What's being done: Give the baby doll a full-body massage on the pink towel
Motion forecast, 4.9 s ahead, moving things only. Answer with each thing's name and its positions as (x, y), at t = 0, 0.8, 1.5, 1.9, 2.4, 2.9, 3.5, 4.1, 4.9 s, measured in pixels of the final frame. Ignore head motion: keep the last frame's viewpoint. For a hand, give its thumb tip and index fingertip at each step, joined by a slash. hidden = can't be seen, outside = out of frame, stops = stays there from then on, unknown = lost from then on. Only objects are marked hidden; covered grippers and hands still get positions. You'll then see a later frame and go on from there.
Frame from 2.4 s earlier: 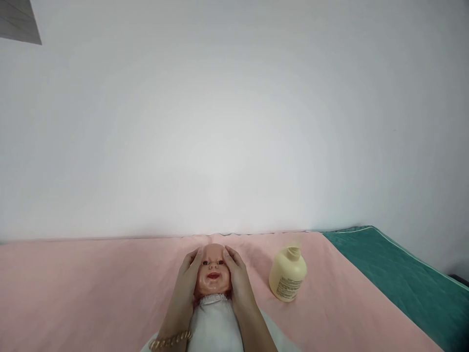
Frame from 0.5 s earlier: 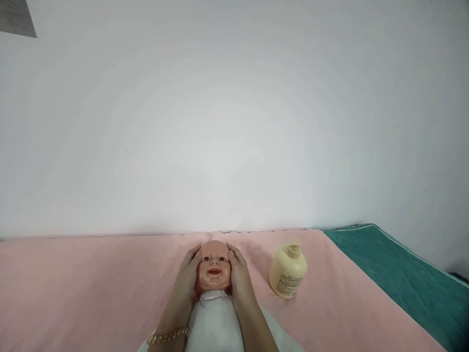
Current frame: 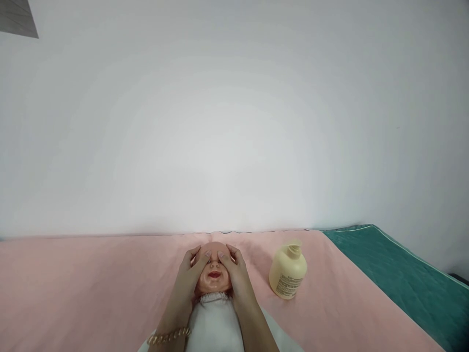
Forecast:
baby doll in white clothes: (215, 325) (217, 326) (216, 296) (215, 308) (215, 315) (215, 318) stops
left hand: (208, 248)/(203, 246) (203, 256)/(200, 251) (205, 277)/(199, 256) (197, 271)/(193, 254) (206, 276)/(193, 255) (197, 268)/(193, 254) (201, 269)/(193, 251) (204, 272)/(193, 252) (197, 266)/(194, 252)

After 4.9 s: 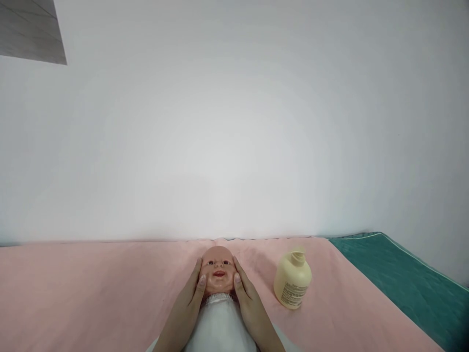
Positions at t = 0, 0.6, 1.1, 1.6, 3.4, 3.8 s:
baby doll in white clothes: (220, 328) (220, 327) (220, 327) (220, 328) (242, 321) (242, 321)
left hand: (202, 272)/(199, 258) (207, 276)/(197, 258) (213, 280)/(198, 258) (206, 274)/(198, 257) (261, 259)/(256, 276) (296, 238)/(291, 243)
right hand: (236, 271)/(234, 257) (233, 273)/(234, 256) (225, 282)/(235, 257) (237, 270)/(234, 256) unknown

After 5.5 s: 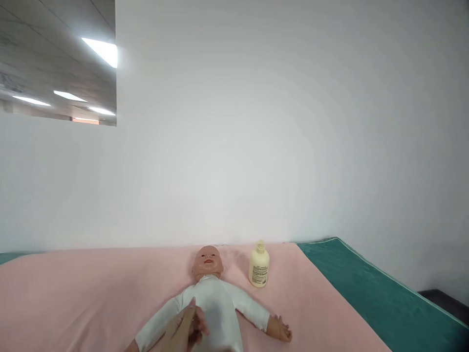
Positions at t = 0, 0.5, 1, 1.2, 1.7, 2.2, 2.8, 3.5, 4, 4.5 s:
baby doll in white clothes: (213, 314) (210, 301) (209, 318) (209, 321) (207, 325) stops

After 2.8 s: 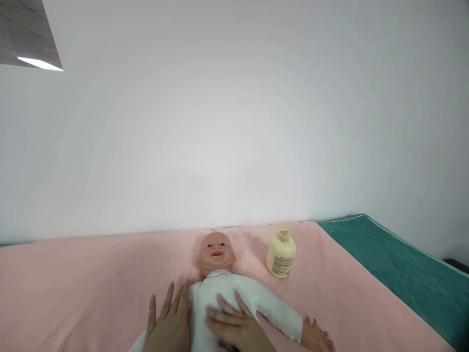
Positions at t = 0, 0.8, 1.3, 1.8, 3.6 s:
right hand: outside/(200, 323) (252, 297)/(247, 278) (248, 298)/(246, 280) (211, 339)/(210, 297) unknown

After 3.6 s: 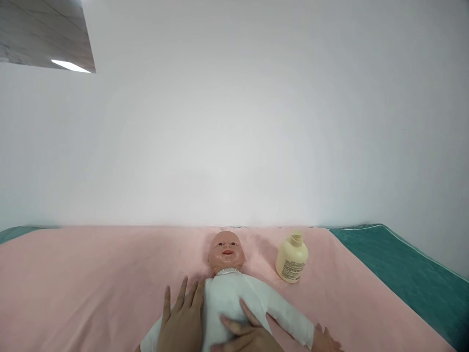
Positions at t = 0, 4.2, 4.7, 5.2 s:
baby doll in white clothes: (231, 314) (233, 341) (231, 329) (235, 342)
left hand: (189, 309)/(204, 283) outside/(207, 331) unknown

